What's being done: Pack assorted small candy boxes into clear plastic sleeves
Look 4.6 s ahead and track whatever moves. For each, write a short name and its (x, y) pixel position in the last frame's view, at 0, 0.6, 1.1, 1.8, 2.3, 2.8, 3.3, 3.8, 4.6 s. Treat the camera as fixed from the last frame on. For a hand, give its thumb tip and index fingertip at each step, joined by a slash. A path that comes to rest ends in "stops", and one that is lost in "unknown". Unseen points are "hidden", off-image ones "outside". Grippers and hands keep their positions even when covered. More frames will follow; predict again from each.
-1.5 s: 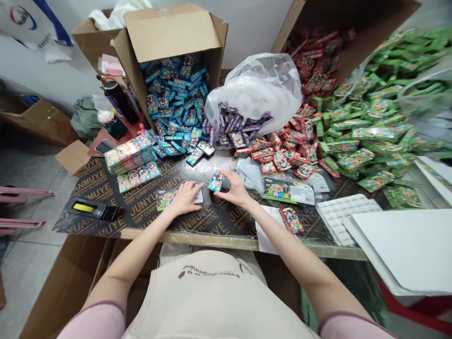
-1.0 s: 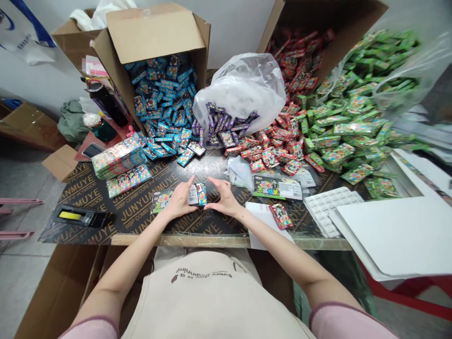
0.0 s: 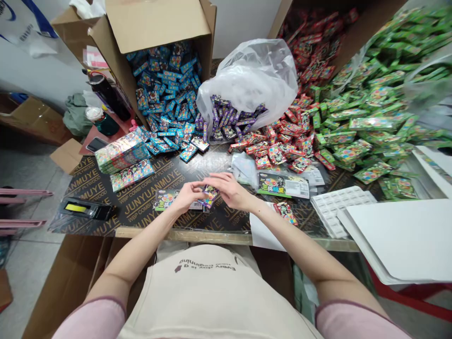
clear plastic sleeve with printed label: (177, 201) (182, 201) (179, 203) (180, 202) (179, 202) (180, 203) (184, 204) (190, 202) (195, 205)
purple candy box: (210, 195) (215, 199) (211, 205) (211, 206) (210, 203) (211, 208) (210, 207) hidden hidden
red candy box: hidden hidden hidden hidden hidden hidden hidden (267, 178) (230, 190)
left hand: (210, 194)/(209, 185) (197, 214)/(197, 183) (197, 215)/(198, 183) (197, 215)/(197, 183) (196, 215)/(197, 184) (196, 215)/(196, 182) (197, 215)/(197, 183) (207, 209)/(214, 197) (230, 191)/(229, 188)
right hand: (220, 193)/(204, 182) (215, 206)/(214, 189) (208, 214)/(205, 193) (205, 214)/(205, 197) (206, 212)/(205, 196) (207, 218)/(204, 197) (201, 222)/(202, 191) (256, 179)/(265, 168) (228, 203)/(224, 188)

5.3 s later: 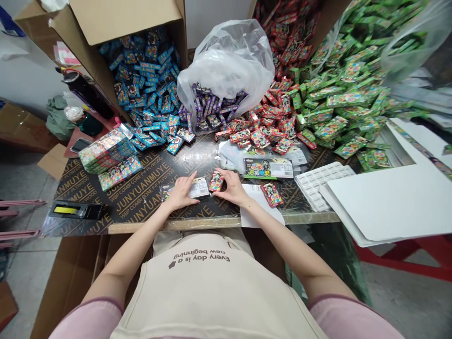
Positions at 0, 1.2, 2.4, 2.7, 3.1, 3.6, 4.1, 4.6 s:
green candy box: hidden (327, 126) (222, 179) (216, 192) (217, 192) (217, 194) (217, 194) (215, 198)
left hand: (198, 201)/(196, 171) (208, 199)/(214, 189) (205, 203)/(201, 176) (199, 206)/(197, 175) stops
right hand: (213, 193)/(215, 170) (319, 121)/(328, 123) (218, 190)/(217, 169) (217, 200)/(211, 180) (213, 203)/(208, 179) (213, 204)/(206, 184) (218, 204)/(211, 182) (215, 206)/(209, 188)

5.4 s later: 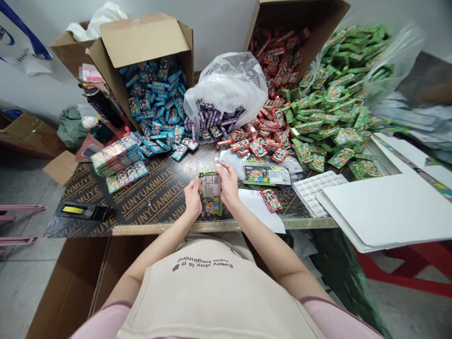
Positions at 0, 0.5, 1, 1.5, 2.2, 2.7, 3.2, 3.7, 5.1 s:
clear plastic sleeve with printed label: (210, 194) (211, 199) (212, 201) (217, 201) (218, 201) (214, 202) (213, 203) (191, 196) (204, 199)
red candy box: (270, 201) (270, 201) (270, 201) (259, 181) hidden hidden hidden (261, 205) (261, 205)
white sticker sheet: (260, 211) (260, 211) (260, 211) (260, 211) (258, 211) (257, 207) (257, 207) (257, 207) (238, 206)
left hand: (199, 175)/(204, 179) (206, 178)/(204, 176) (209, 179)/(207, 179) (216, 184)/(218, 187) (216, 183)/(217, 186) (211, 183)/(212, 185) (213, 186)/(209, 187) (178, 184)/(177, 171) (204, 183)/(206, 176)
right hand: (216, 166)/(220, 164) (219, 175)/(220, 172) (218, 176)/(220, 177) (251, 182)/(248, 180) (255, 192)/(255, 194) (221, 177)/(224, 161) (210, 181)/(210, 164) (267, 171)/(265, 167) (237, 198)/(236, 196)

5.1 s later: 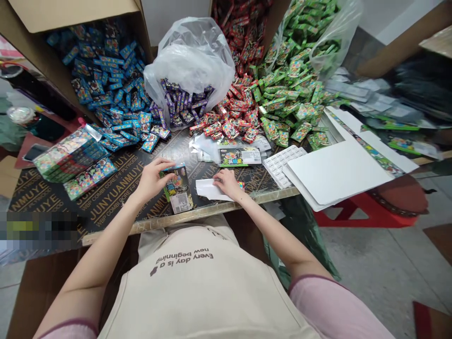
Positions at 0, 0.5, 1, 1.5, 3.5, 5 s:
clear plastic sleeve with printed label: (178, 189) (173, 191) (163, 196) (159, 197) (76, 180) (75, 180)
clear plastic sleeve with printed label: (239, 156) (239, 156) (239, 156) (239, 156) (239, 156) (171, 197)
left hand: (176, 173)/(177, 166) (177, 174)/(178, 169) (175, 174)/(175, 173) (169, 175)/(173, 176) (99, 178)/(94, 168) (176, 190)/(181, 180)
right hand: (213, 182)/(212, 181) (210, 168)/(211, 163) (178, 169)/(180, 154) (172, 158)/(179, 159) (218, 192)/(208, 186) (174, 190)/(172, 176)

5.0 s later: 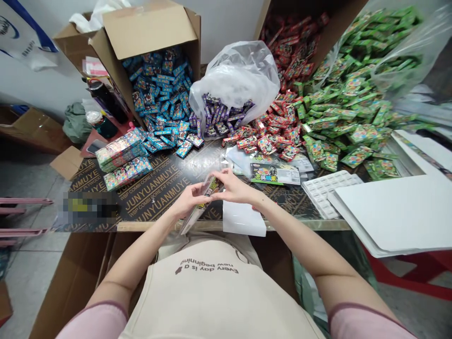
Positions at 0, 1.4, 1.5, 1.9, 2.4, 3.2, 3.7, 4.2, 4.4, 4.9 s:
clear plastic sleeve with printed label: (200, 203) (206, 180) (207, 180) (201, 180) (210, 189) (206, 198) (208, 201) (186, 178) (181, 185) (184, 183)
left hand: (211, 198)/(214, 189) (198, 179)/(201, 188) (199, 179)/(201, 186) (195, 178)/(192, 184) (203, 179)/(203, 172) (205, 183)/(204, 180) (205, 194)/(207, 190) (165, 177)/(158, 172) (164, 192)/(156, 184) (197, 189)/(193, 175)
right hand: (207, 197)/(207, 184) (207, 179)/(210, 171) (207, 178)/(210, 172) (205, 192)/(204, 189) (214, 171)/(214, 166) (215, 179)/(213, 178) (218, 189)/(214, 185) (200, 179)/(201, 171) (187, 162)/(191, 147) (194, 159)/(193, 156)

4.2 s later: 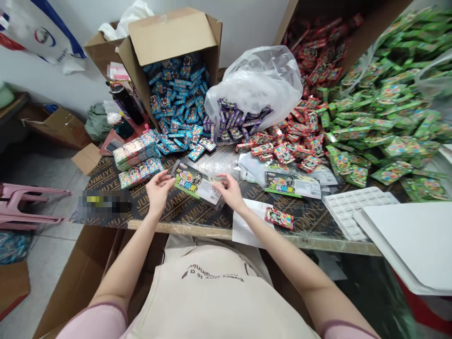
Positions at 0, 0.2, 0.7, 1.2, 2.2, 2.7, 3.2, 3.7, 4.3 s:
clear plastic sleeve with printed label: (197, 184) (191, 190) (195, 188) (194, 192) (191, 186) (188, 188) (188, 188) (194, 192) (189, 198)
blue candy box: (196, 153) (196, 153) (204, 156) (196, 168) (219, 183) (216, 190) (213, 187) (217, 191) (212, 195)
purple candy box: (208, 144) (208, 144) (206, 147) (209, 154) (209, 154) (209, 154) (209, 154) (206, 156) (220, 174)
left hand: (176, 181)/(170, 175) (175, 195)/(167, 186) (207, 195)/(203, 180) (201, 166)/(199, 167) (204, 196)/(202, 168) (205, 200)/(209, 177) (206, 199)/(209, 179) (212, 200)/(220, 185) (208, 206)/(213, 196)
right hand: (211, 185)/(212, 177) (199, 166)/(203, 152) (206, 163)/(204, 160) (202, 180)/(204, 162) (223, 194)/(219, 175) (218, 200)/(214, 183) (213, 201)/(214, 176) (200, 156)/(214, 141) (221, 187)/(214, 162)

